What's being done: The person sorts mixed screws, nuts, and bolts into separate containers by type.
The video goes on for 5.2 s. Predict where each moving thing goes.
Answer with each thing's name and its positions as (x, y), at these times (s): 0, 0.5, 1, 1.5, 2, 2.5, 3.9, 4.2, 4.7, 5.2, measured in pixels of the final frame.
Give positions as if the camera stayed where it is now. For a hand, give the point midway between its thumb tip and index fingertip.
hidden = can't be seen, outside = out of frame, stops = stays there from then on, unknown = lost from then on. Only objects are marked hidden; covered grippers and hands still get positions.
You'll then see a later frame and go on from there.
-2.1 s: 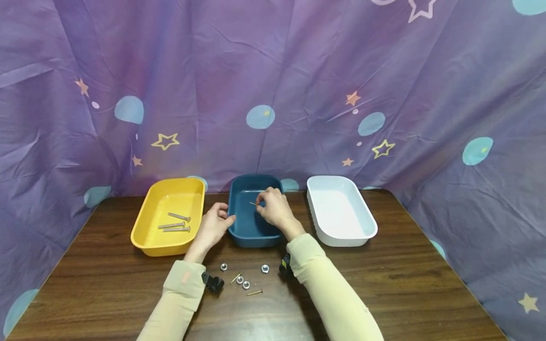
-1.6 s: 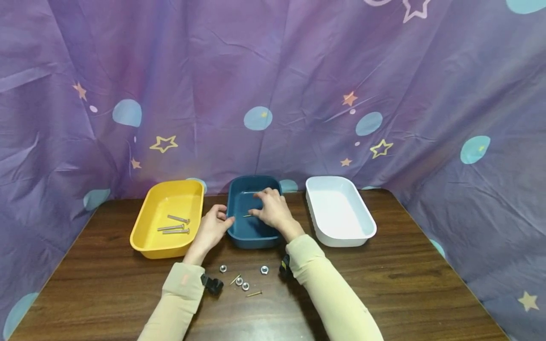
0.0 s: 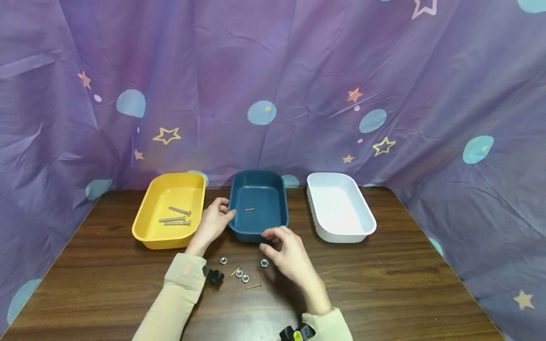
small brass screw: (253, 286) (253, 286) (253, 286) (253, 287) (253, 288) (256, 264) (255, 196) (256, 196) (258, 199) (247, 214)
right hand: (271, 240) (268, 264) (267, 280) (266, 285) (267, 285) (271, 264) (268, 198) (268, 198) (269, 197) (265, 193)

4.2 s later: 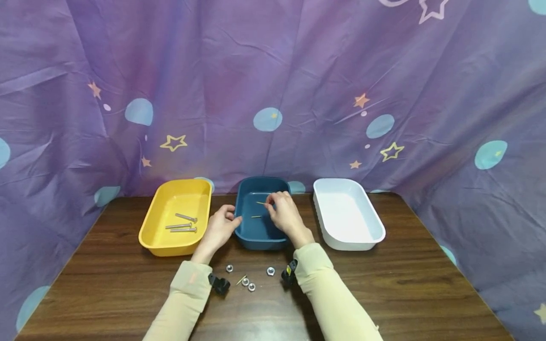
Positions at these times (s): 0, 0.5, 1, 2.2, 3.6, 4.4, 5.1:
small brass screw: (262, 203) (265, 207) (245, 229) stops
small brass screw: (241, 279) (241, 279) (241, 279) (241, 279) (240, 276) (244, 258) (261, 214)
right hand: (274, 204) (274, 203) (271, 199) (251, 244) (256, 273) (259, 256) (274, 214)

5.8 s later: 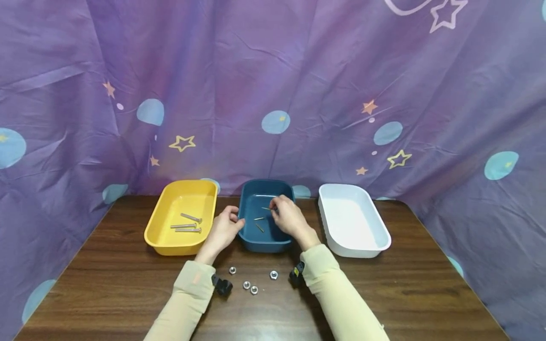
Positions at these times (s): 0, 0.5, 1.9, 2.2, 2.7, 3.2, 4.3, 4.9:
small brass screw: (266, 208) hidden (248, 231) stops
left hand: (251, 213) (251, 214) (250, 213) (251, 213) (251, 213) (251, 213) (247, 221) (242, 254)
right hand: (280, 209) (278, 205) (285, 198) (301, 191) (346, 191) (372, 204) (384, 212) (383, 213)

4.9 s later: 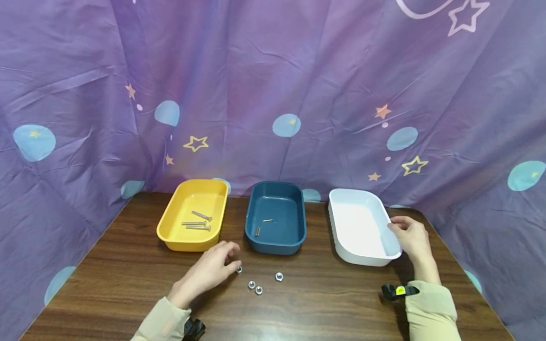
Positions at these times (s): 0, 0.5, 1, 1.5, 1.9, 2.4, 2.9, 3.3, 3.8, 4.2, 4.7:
silver hex nut: (239, 269) (239, 269) (238, 270) (239, 268) (242, 261) (271, 245) (316, 231) (342, 222) (354, 213) (362, 215) (362, 220)
left hand: (249, 254) (248, 268) (247, 269) (248, 268) (252, 262) (280, 246) (322, 231) (347, 221) (359, 211) (365, 213) (366, 217)

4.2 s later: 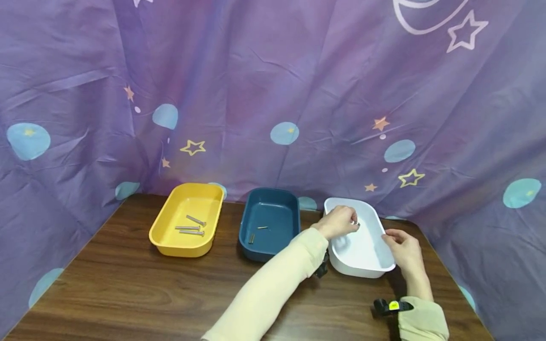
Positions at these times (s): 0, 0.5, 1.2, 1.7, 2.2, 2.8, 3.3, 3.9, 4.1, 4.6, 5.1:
silver hex nut: (357, 225) (357, 230) (335, 245) stops
left hand: (361, 222) (361, 227) (361, 227) (365, 225) (347, 243) (309, 264) (271, 278) (256, 289) (255, 290) (252, 291) (254, 287)

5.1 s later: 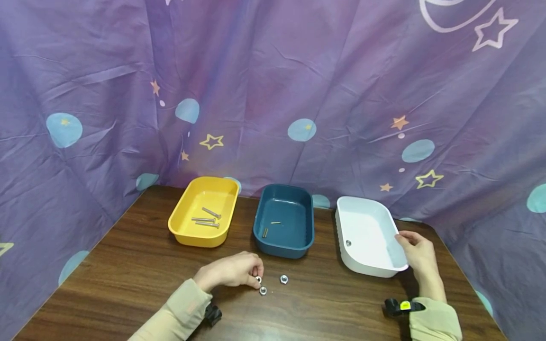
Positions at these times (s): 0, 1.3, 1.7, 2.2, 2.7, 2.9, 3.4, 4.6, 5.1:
silver hex nut: (258, 278) (319, 246) (335, 240) (355, 229) (369, 231) (367, 235) (367, 233) (364, 247) (364, 247)
left hand: (267, 280) (325, 247) (340, 241) (361, 230) (374, 232) (374, 233) (374, 233) (361, 245) (331, 259)

